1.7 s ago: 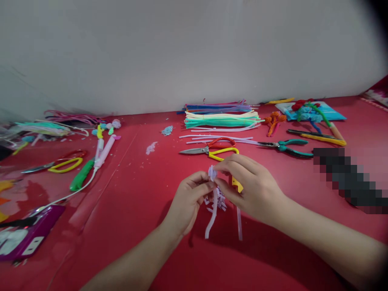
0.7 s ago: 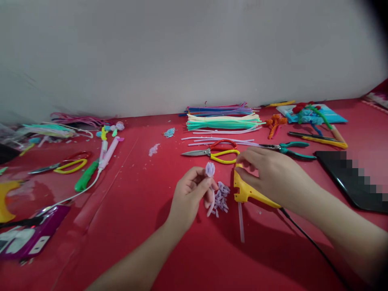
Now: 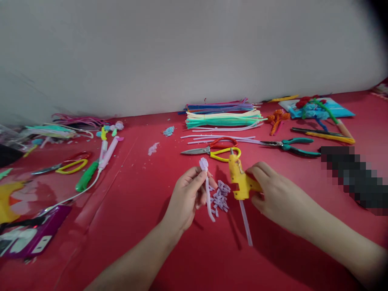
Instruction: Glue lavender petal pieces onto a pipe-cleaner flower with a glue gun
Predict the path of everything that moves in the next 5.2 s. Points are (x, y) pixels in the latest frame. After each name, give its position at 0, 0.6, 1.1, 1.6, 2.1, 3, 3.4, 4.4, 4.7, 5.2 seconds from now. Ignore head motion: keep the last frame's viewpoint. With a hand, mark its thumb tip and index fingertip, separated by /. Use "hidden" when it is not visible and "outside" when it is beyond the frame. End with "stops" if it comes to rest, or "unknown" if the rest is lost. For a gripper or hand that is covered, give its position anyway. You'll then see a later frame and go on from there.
lavender pipe-cleaner flower with stem: (205, 170) (207, 169) (209, 170) (208, 170) (209, 169) (199, 163) (198, 163) (204, 167) (205, 168) (215, 176)
yellow hot glue gun with glue stick: (241, 179) (264, 194) (262, 195) (261, 194) (262, 194) (247, 185) (240, 194) (244, 200) stops
left hand: (186, 171)/(189, 179) (190, 173)/(191, 180) (190, 174)/(192, 179) (189, 174)/(193, 178) (189, 174)/(193, 179) (178, 166)/(182, 171) (177, 165)/(181, 170) (185, 171)/(187, 177) (188, 173)/(189, 179) (195, 181)/(196, 187)
right hand: (238, 191)/(227, 181) (229, 204)/(235, 210) (226, 202)/(227, 201) (227, 203)/(231, 204) (226, 202)/(235, 208) (240, 192)/(230, 186) (216, 186)/(215, 188) (196, 178)/(199, 169) (197, 178)/(197, 175) (209, 168)/(208, 173)

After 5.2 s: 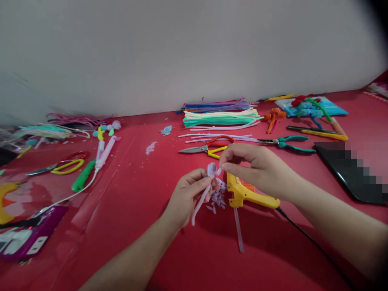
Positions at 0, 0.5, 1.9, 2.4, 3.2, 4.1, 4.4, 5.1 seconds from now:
lavender pipe-cleaner flower with stem: (212, 173) (213, 176) (210, 173) (210, 174) (211, 181) (204, 166) (198, 161) (201, 165)
yellow hot glue gun with glue stick: (240, 193) (240, 193) (240, 193) (240, 193) (240, 193) (240, 179) (257, 182) (260, 201)
left hand: (192, 178)/(193, 184) (194, 179)/(195, 185) (191, 178)/(192, 184) (192, 179)/(192, 186) (186, 184)/(194, 184) (184, 172)/(188, 177) (181, 168)/(184, 173) (183, 172)/(188, 182)
right hand: (205, 164)/(204, 170) (202, 169)/(199, 171) (203, 172)/(197, 167) (200, 178)/(196, 173) (208, 185)/(208, 188) (237, 189)/(226, 182) (226, 185)/(226, 180) (223, 201)/(232, 206)

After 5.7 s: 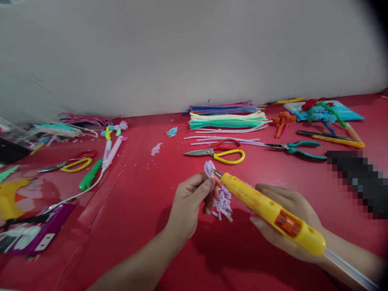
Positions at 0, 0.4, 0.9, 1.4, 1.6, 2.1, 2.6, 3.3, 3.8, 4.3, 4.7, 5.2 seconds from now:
lavender pipe-cleaner flower with stem: (210, 171) (209, 170) (208, 170) (208, 168) (207, 167) (200, 163) (210, 171) (216, 177) (224, 185) stops
yellow hot glue gun with glue stick: (272, 213) (271, 213) (269, 213) (248, 189) (250, 197) (253, 198) stops
left hand: (191, 178)/(196, 188) (191, 177)/(195, 188) (189, 177)/(193, 185) (189, 174)/(190, 183) (187, 173)/(191, 182) (181, 168)/(184, 177) (192, 176)/(194, 186) (197, 184)/(198, 194) (204, 190)/(204, 202) stops
right hand: (229, 211)/(244, 218) (230, 209)/(241, 216) (229, 210)/(243, 221) (247, 197)/(235, 189) (243, 203)/(236, 192) (192, 205)/(192, 208) (208, 181)/(201, 176) (210, 179)/(211, 183) (215, 181)/(213, 185) (213, 187)/(211, 180) (210, 188)/(206, 182) (211, 189)/(206, 180)

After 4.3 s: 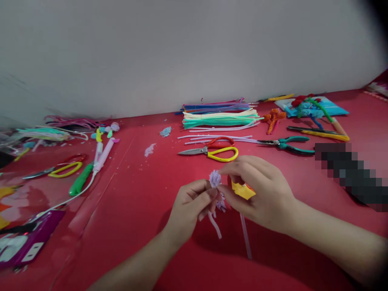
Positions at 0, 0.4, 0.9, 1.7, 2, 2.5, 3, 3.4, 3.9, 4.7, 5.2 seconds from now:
lavender pipe-cleaner flower with stem: (215, 181) (213, 181) (213, 180) (214, 181) (212, 179) (211, 185) (210, 186) (200, 170) (204, 172) stops
yellow hot glue gun with glue stick: (243, 192) (243, 192) (243, 192) (243, 192) (243, 192) (243, 192) (243, 192) (283, 213) (266, 216) stops
left hand: (195, 187)/(195, 201) (194, 188)/(195, 200) (194, 188)/(195, 200) (194, 188)/(194, 203) (190, 185)/(193, 197) (182, 190)/(193, 185) (185, 191)/(193, 192) (179, 178)/(186, 186) (184, 180)/(189, 191) stops
right hand: (204, 184)/(202, 178) (201, 185)/(198, 180) (203, 186)/(197, 178) (204, 185)/(199, 181) (205, 185)/(200, 181) (220, 171)/(225, 172) (244, 197)/(230, 194) (234, 205)/(233, 206) (226, 218)/(234, 224) (224, 215)/(226, 219) (224, 216)/(229, 220)

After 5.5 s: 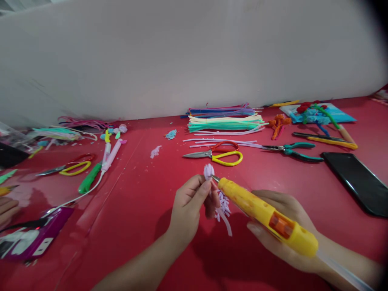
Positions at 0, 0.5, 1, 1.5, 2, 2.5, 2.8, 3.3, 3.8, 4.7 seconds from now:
lavender pipe-cleaner flower with stem: (209, 175) (200, 166) (193, 164) (194, 164) (214, 174) (212, 175) (215, 179) (220, 182) stops
yellow hot glue gun with glue stick: (267, 217) (248, 189) (243, 196) stops
small lavender petal piece: hidden hidden hidden hidden hidden (220, 183) (226, 178) (222, 180) hidden hidden
left hand: (189, 182)/(192, 193) (180, 171)/(184, 178) (172, 169)/(174, 176) (172, 169)/(177, 178) (191, 179)/(196, 187) (192, 181)/(198, 189) (193, 183)/(196, 194) (198, 188)/(201, 197) (196, 188)/(197, 199) (193, 187)/(198, 197)
right hand: (229, 218)/(235, 224) (247, 198)/(231, 189) (188, 204)/(187, 204) (188, 202)/(188, 204) (208, 185)/(201, 184) (201, 181)/(203, 184) (210, 173)/(211, 180) (209, 179)/(206, 182) (206, 188)/(204, 179) (213, 187)/(210, 187)

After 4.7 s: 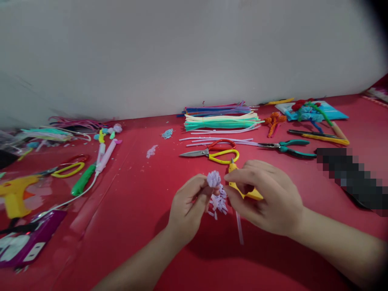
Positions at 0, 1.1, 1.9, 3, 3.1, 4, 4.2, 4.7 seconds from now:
lavender pipe-cleaner flower with stem: (213, 180) (215, 183) (218, 197) (218, 199) (218, 198) (215, 184) stops
left hand: (189, 186)/(194, 196) (188, 190)/(195, 199) (190, 197)/(199, 188) (194, 200)/(206, 188) (194, 201)/(205, 189) (194, 190)/(193, 201) (195, 191)/(195, 200) (193, 191)/(196, 198)
right hand: (208, 186)/(205, 185) (206, 190)/(203, 190) (199, 206)/(190, 185) (203, 200)/(193, 189) (202, 202)/(193, 191) (204, 184)/(200, 181) stops

